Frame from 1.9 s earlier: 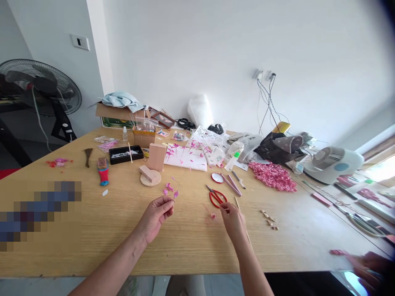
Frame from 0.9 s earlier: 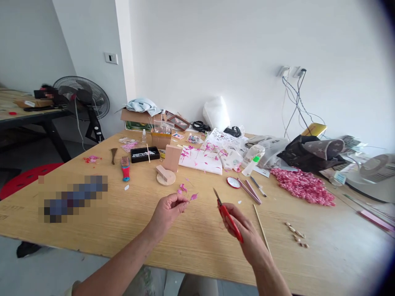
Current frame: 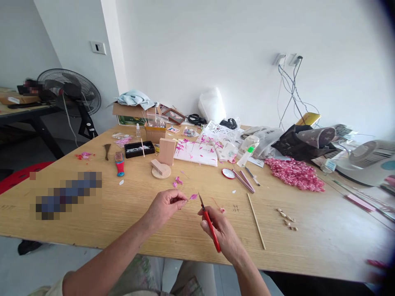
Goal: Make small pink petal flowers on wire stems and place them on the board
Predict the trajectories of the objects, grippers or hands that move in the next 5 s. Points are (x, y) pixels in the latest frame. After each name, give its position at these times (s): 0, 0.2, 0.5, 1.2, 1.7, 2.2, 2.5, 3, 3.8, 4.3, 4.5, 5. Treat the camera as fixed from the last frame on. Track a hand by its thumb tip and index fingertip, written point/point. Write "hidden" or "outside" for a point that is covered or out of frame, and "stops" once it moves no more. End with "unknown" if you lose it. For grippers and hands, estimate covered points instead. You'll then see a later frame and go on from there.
red-handled scissors: (209, 223) (208, 222) (207, 221) (206, 223) (206, 223) (205, 223) (197, 220) (196, 216) (225, 197) (229, 200) stops
single pink petal on a wire stem: (193, 197) (194, 199) (194, 200) (192, 201) (191, 202) (187, 195) (187, 193) (183, 190) (180, 177) (190, 180) (191, 183) (193, 181)
left hand: (187, 202)/(189, 204) (188, 203)/(191, 206) (188, 205)/(190, 207) (187, 206)/(189, 210) (185, 207)/(186, 210) (182, 202)/(183, 204) (184, 199)/(185, 202) (179, 196)/(180, 198) (179, 187)/(179, 186) (188, 189)/(186, 189) (189, 190)/(186, 191) (192, 192)/(192, 193)
right hand: (200, 220)/(199, 220) (199, 219)/(198, 220) (198, 218)/(198, 220) (198, 218)/(202, 227) (196, 219)/(203, 227) (198, 214)/(194, 220) (191, 209)/(187, 216) (191, 207)/(190, 217) (227, 196)/(230, 201) (195, 190)/(194, 188) (190, 188)/(190, 189) (192, 184)/(192, 190)

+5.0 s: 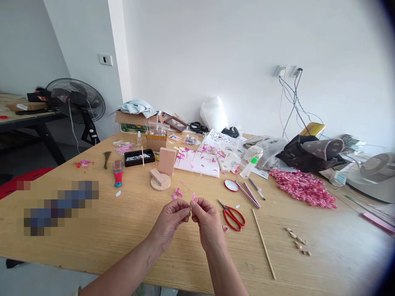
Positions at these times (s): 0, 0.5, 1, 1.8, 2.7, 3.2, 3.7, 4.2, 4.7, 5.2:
single pink petal on a wire stem: (193, 197) (200, 198) (218, 192) hidden (221, 154) (216, 160) (215, 161) (215, 162) stops
left hand: (192, 209)/(192, 211) (198, 207)/(198, 213) (212, 201)/(211, 206) (214, 187)/(212, 189) unknown
right hand: (192, 201)/(192, 207) (196, 203)/(197, 209) (211, 196)/(213, 202) (214, 184)/(214, 186) (230, 161)/(230, 164) (224, 164)/(223, 166) stops

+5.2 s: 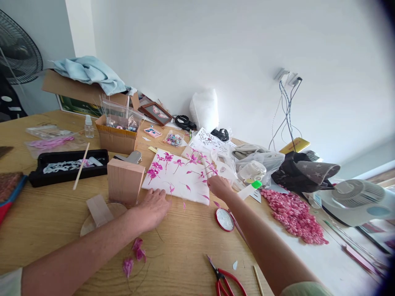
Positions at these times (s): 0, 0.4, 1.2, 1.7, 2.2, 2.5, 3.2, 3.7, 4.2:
left hand: (164, 210)/(167, 208) (164, 210)/(167, 208) (143, 228)/(145, 233) outside outside outside outside/(87, 293) unknown
right hand: (213, 185)/(210, 187) (211, 185)/(209, 187) (224, 222)/(217, 222) outside outside outside outside unknown

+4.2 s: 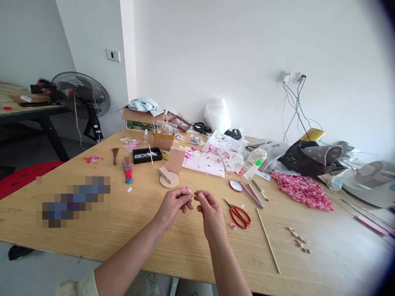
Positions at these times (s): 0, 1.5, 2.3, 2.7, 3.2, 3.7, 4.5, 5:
small pink petal flower on wire: (184, 195) (184, 195) (184, 195) (184, 195) (183, 195) (188, 191) (189, 200) (190, 200)
small white bead stamen on wire: (190, 192) (174, 191) (175, 192) (174, 191) (173, 195) (186, 194) hidden hidden
left hand: (193, 195)/(194, 199) (178, 193)/(176, 197) (177, 194)/(177, 198) (177, 194)/(176, 198) (175, 197)/(174, 201) (189, 197)/(190, 197) (192, 198)/(193, 203) (193, 201)/(195, 203)
right hand: (198, 195)/(196, 194) (184, 213)/(185, 220) (191, 196)/(188, 199) (193, 201)/(191, 201) (185, 197)/(185, 203) (191, 198)/(190, 201) (195, 200)/(189, 199) (196, 201)/(192, 202)

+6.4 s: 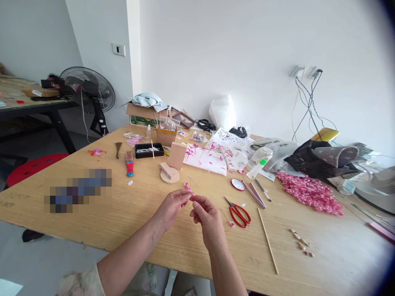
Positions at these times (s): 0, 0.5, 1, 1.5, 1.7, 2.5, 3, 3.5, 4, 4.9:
small pink petal flower on wire: (190, 193) (195, 196) (190, 195) (185, 196) (185, 198) (189, 198) (191, 199) (190, 203) (192, 203) (194, 204)
small white bead stamen on wire: hidden hidden (194, 194) (192, 195) (192, 195) (195, 198) (196, 200) (194, 200) (196, 201) (197, 206)
left hand: (191, 196)/(193, 195) (192, 199)/(196, 200) (194, 198)/(193, 204) (192, 198)/(194, 201) (192, 199)/(194, 202) (195, 203)/(193, 204) (197, 205)/(199, 206) (197, 205)/(197, 206) (198, 205)/(198, 207) (200, 207)/(198, 212)
right hand: (195, 201)/(193, 199) (191, 202)/(191, 205) (191, 199)/(192, 204) (189, 201)/(187, 204) (191, 202)/(187, 203) (191, 204)/(191, 208) (194, 207)/(191, 209) (194, 208)/(191, 210) (194, 208)/(193, 212) (196, 213)/(195, 214)

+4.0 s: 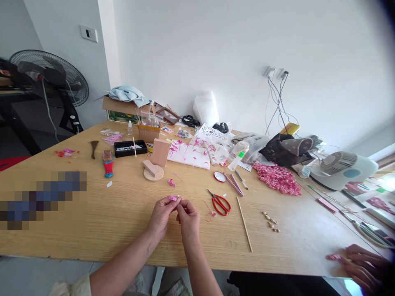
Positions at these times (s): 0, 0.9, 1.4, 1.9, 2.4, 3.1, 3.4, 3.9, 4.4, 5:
small pink petal flower on wire: (173, 199) (175, 199) (176, 199) (179, 200) (177, 196) (175, 191) stops
right hand: (177, 203)/(176, 208) (179, 208)/(178, 209) (179, 202)/(177, 195) (181, 199)/(178, 204) (185, 200)/(184, 200) (176, 203)/(176, 206) (175, 204)/(175, 208) (175, 206)/(174, 210) (220, 211)/(220, 215) (208, 204)/(205, 206)

